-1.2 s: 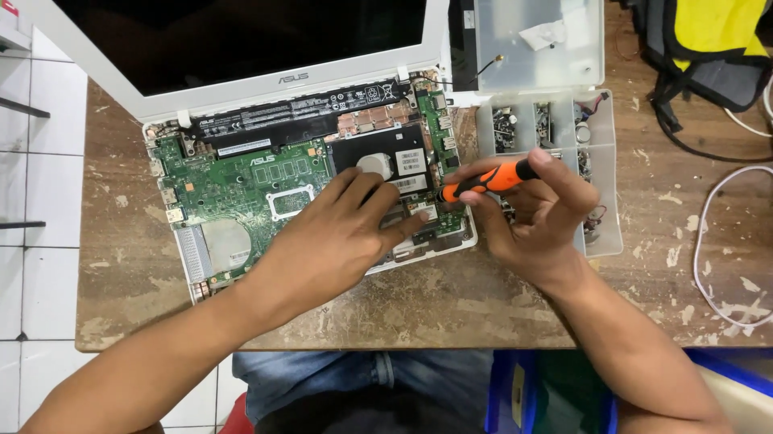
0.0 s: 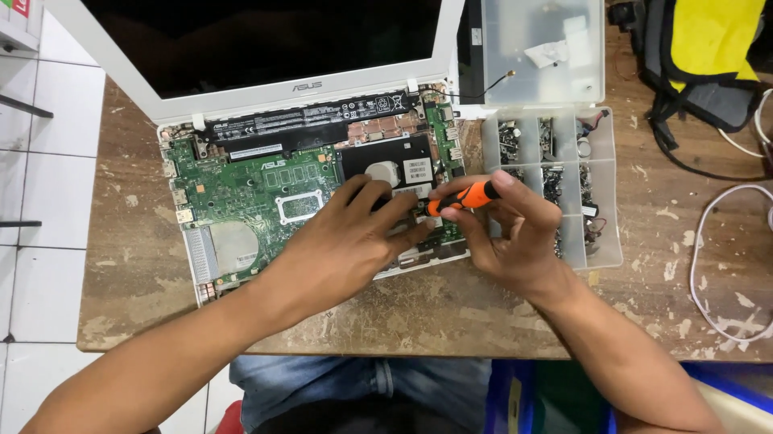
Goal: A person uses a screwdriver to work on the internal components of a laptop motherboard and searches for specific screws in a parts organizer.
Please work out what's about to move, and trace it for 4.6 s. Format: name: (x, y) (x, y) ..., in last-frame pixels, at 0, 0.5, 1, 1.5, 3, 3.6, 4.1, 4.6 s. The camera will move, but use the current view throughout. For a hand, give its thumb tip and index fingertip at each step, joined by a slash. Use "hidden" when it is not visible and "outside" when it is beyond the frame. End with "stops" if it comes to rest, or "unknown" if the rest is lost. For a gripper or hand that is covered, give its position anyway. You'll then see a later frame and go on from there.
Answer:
orange and black screwdriver: (464, 198) (442, 208) (441, 216) (432, 214) (434, 212) (438, 201) (428, 216) (429, 212)
left hand: (367, 237)/(425, 227) (395, 251)/(409, 237) (418, 240)/(417, 217) (414, 245)/(414, 218) (422, 242)/(413, 220) (425, 246)/(409, 222) stops
right hand: (450, 211)/(495, 184) (442, 224)/(476, 199) (433, 224)/(458, 203) (428, 224)/(443, 206) (423, 223)/(443, 201) (427, 218)/(449, 190) (415, 231)/(424, 206) (426, 225)/(437, 207)

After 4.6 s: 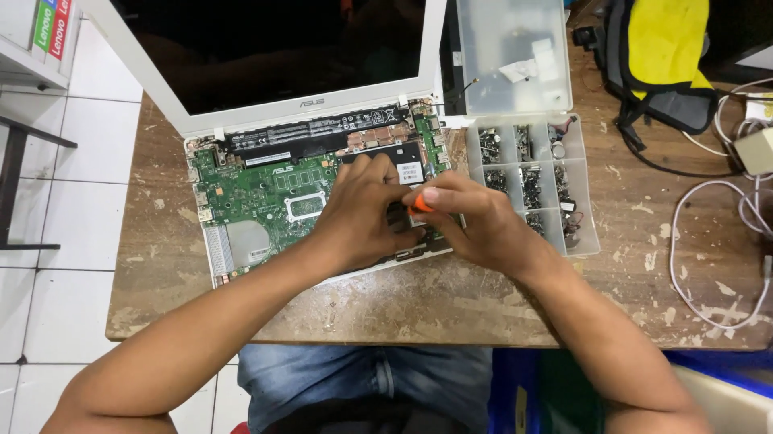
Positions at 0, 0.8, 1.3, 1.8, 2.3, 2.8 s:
orange and black screwdriver: (420, 203) (483, 177) (526, 162) (618, 131) (607, 110) (611, 107)
left hand: (415, 240)/(403, 220) (418, 235)/(414, 213) (421, 232)/(423, 208) (424, 233)/(425, 207) (478, 188)/(511, 172) (479, 212)/(499, 190)
right hand: (419, 217)/(426, 195) (452, 196)/(529, 154) (499, 177)/(580, 129) (583, 139)/(690, 90) (578, 122)/(649, 65) (575, 117)/(660, 66)

